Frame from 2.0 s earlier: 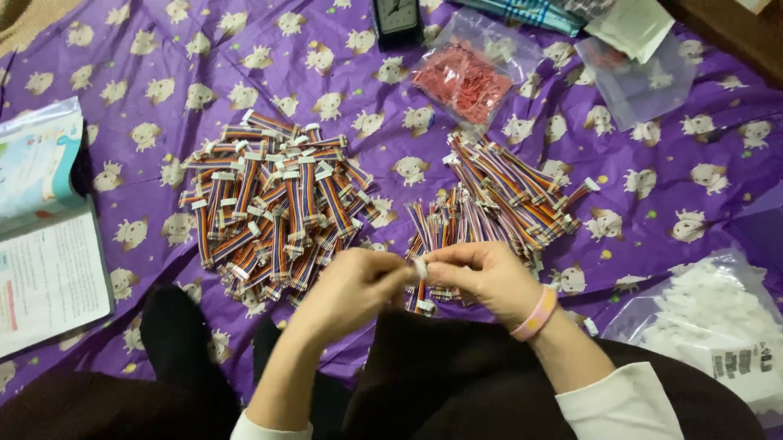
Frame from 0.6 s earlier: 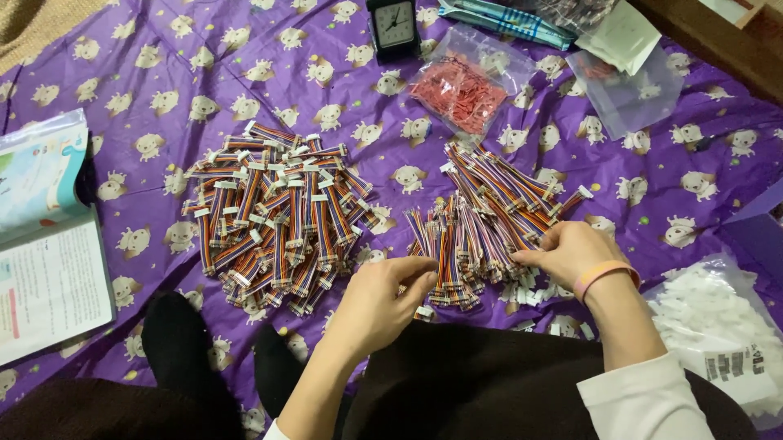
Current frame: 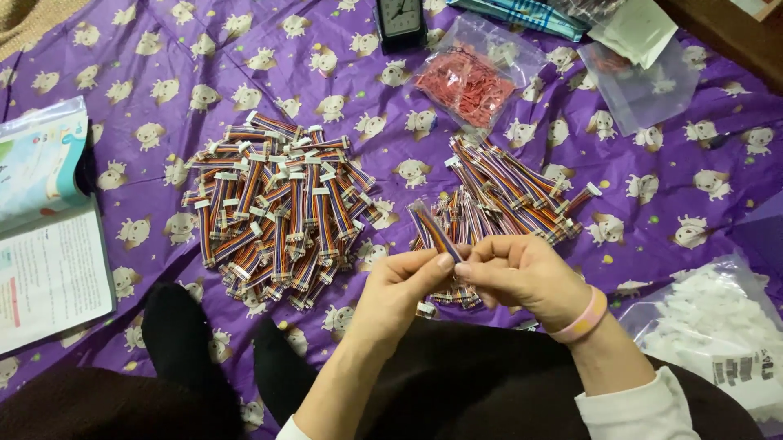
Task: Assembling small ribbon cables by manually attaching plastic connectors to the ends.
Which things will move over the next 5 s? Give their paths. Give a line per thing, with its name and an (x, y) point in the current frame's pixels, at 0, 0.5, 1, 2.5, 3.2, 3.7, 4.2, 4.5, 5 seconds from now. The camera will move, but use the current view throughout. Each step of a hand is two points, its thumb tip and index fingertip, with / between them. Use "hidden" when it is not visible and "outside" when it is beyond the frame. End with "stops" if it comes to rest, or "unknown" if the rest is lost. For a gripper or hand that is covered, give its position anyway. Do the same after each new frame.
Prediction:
striped ribbon cable: (437, 235) (425, 239) (411, 261) (424, 283) (410, 300) (421, 295) stops
small white plastic connector: hidden hidden hidden (445, 266) (436, 275) (442, 276) (440, 277) stops
left hand: (445, 260)/(459, 248) (448, 261)/(460, 250) (412, 238)/(430, 231) (430, 283)/(439, 285) (429, 292)/(441, 294) (425, 295)/(429, 302) (426, 297)/(431, 306) stops
right hand: (466, 272)/(469, 277) (443, 288)/(443, 292) (460, 271)/(452, 277) (456, 272)/(437, 255) (444, 285)/(423, 265) (452, 274)/(435, 260) (452, 278)/(436, 262) (451, 282)/(437, 264) (447, 288)/(437, 267)

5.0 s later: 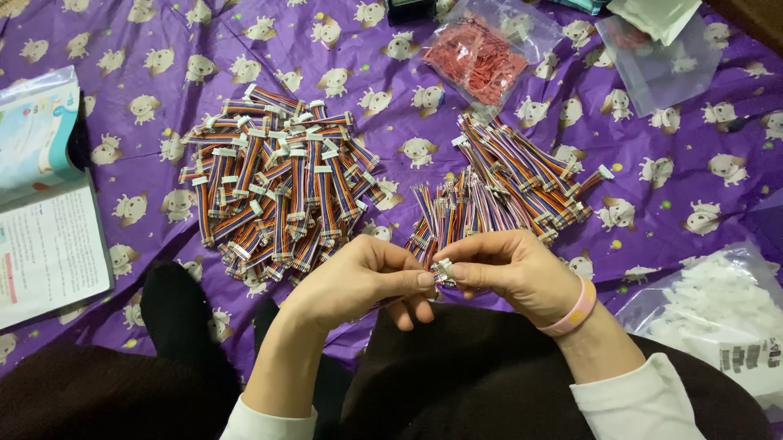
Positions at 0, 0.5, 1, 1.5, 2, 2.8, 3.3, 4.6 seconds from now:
striped ribbon cable: (427, 280) (426, 271) (429, 263) (428, 262) (429, 263) (429, 255) (426, 257) hidden
left hand: (431, 282)/(432, 293) (431, 277)/(432, 286) (433, 280)/(435, 283) (436, 261)/(435, 273) (422, 266)/(426, 281) (423, 264)/(424, 273) (425, 265)/(418, 292) (323, 206)/(306, 174)
right hand: (454, 272)/(443, 251) (447, 270)/(442, 252) (445, 264)/(440, 248) (451, 262)/(443, 248) (453, 266)/(447, 250) (448, 256)/(442, 243) (443, 265)/(439, 249) (556, 222)/(560, 220)

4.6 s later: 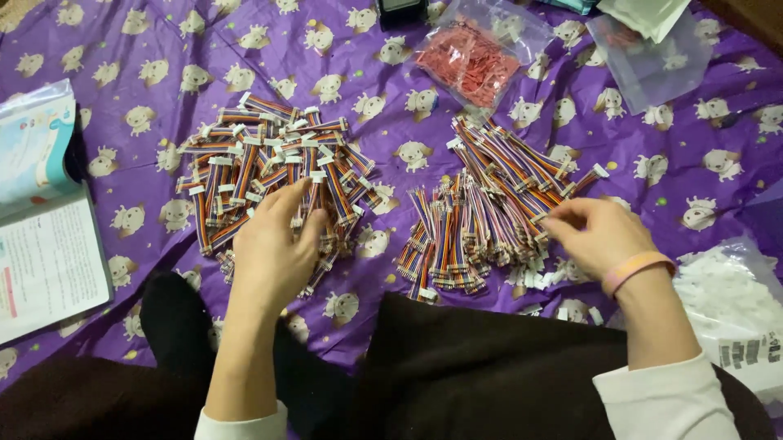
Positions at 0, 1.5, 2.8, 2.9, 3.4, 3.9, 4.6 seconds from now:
striped ribbon cable: hidden (427, 250) (435, 269) (435, 276) (437, 296) (439, 284) (431, 286)
small white plastic connector: hidden hidden (458, 248) (450, 259) (451, 276) (457, 264) (453, 269)
left hand: (320, 215)/(303, 182) (418, 218)/(437, 209) (441, 266)/(449, 272) (443, 273)/(452, 274) (452, 292)/(461, 295) (447, 283)/(453, 290) (435, 288)/(440, 297)
right hand: (552, 226)/(557, 224) (451, 288)/(447, 292) (472, 254)/(456, 218) (463, 261)/(446, 239) (455, 284)/(429, 286) (463, 272)/(449, 257) (464, 277)/(455, 262)

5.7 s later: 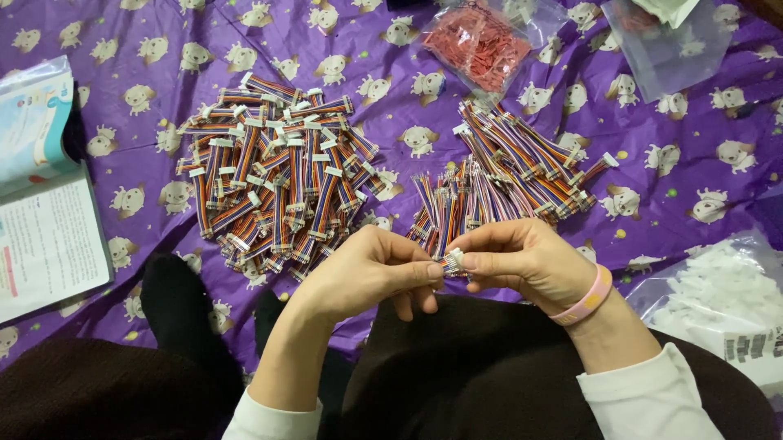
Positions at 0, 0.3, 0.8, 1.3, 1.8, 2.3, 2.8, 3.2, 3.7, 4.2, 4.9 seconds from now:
striped ribbon cable: (434, 270) (434, 269) (435, 266) (432, 259) stops
left hand: (437, 272)/(440, 284) (439, 273)/(443, 285) (443, 275)/(444, 281) (433, 271)/(439, 276) (433, 268)/(437, 271) (423, 259)/(427, 260) (425, 244)/(426, 262) (433, 243)/(434, 259) (433, 260)/(438, 275) (427, 259)/(432, 276) (432, 257)/(426, 287)
right hand: (464, 262)/(454, 247) (466, 262)/(456, 247) (465, 264)/(454, 249) (453, 256)/(449, 243) (449, 257)/(447, 240) (452, 251)/(449, 238) (453, 252)/(448, 241) (456, 250)/(452, 237) (454, 249)/(450, 235) (445, 259)/(444, 247) (443, 258)/(440, 246)

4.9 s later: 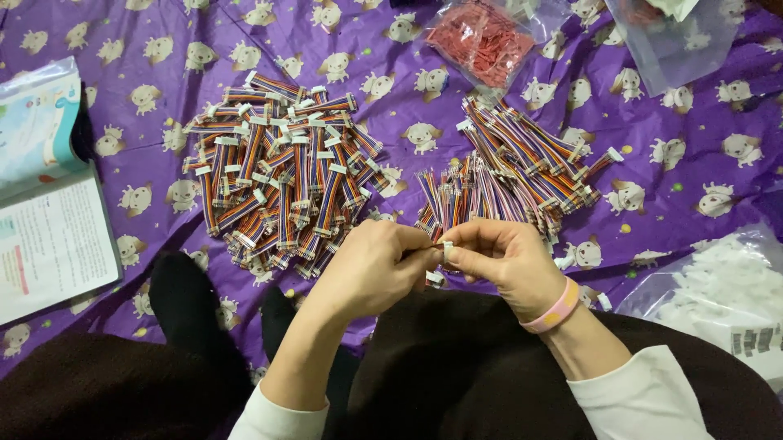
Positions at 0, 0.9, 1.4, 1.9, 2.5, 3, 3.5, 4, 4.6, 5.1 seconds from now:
striped ribbon cable: (433, 249) (347, 172) stops
small white plastic connector: (448, 251) (353, 140) stops
handful of white plastic connectors: hidden (539, 267) (539, 267) (559, 268) (562, 257) (631, 234) (717, 205) (609, 203) hidden hidden
striped ribbon cable: hidden hidden hidden hidden hidden hidden hidden hidden (481, 232) (469, 207)
left hand: (433, 252)/(428, 282) (427, 284)/(423, 276) (487, 300)/(478, 297) (524, 330)/(520, 318) (536, 324)/(521, 315) (539, 321)/(528, 314) (463, 239)/(453, 238) (489, 228)/(477, 232) (493, 241)/(497, 238) (472, 220)/(485, 221)
right hand: (445, 254)/(441, 241) (592, 250)/(579, 241) (584, 300)/(552, 289) (586, 285)/(571, 264) (541, 289)/(539, 260) (556, 272)/(568, 262) (647, 179)/(657, 203) (607, 151)/(588, 154) (501, 229)/(485, 236) (469, 247)/(467, 251)

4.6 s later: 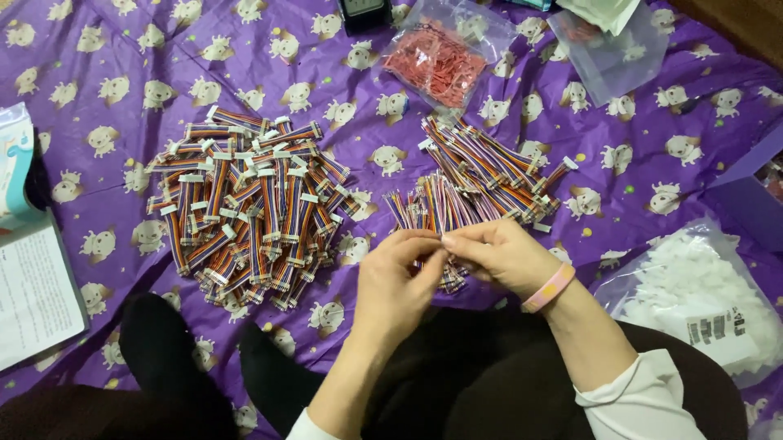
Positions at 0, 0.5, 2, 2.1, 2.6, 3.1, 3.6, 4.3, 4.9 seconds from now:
handful of white plastic connectors: hidden hidden (484, 245) (486, 239) (472, 248) (471, 251) (472, 262) (476, 276) (476, 277)
striped ribbon cable: (431, 248) (418, 225) (424, 299) (428, 292) (422, 266) (424, 270) (418, 269) (411, 278) (410, 279)
small white plastic connector: hidden hidden hidden hidden hidden (432, 243) (425, 253) (430, 264) (427, 264)
left hand: (442, 256)/(445, 252) (420, 238)/(434, 237) (445, 264)/(454, 271) (445, 261)/(450, 268) (425, 258)/(433, 258) (427, 268)/(435, 269) (418, 272)/(428, 270) (411, 284)/(416, 289) (411, 282)/(409, 292)
right hand: (450, 243)/(436, 250) (421, 263)/(420, 267) (431, 242)/(431, 251) (440, 235)/(438, 242) (464, 228)/(441, 221) (442, 242)/(433, 229) (439, 255)/(430, 245) (441, 265)/(429, 254) (440, 267)/(426, 255)

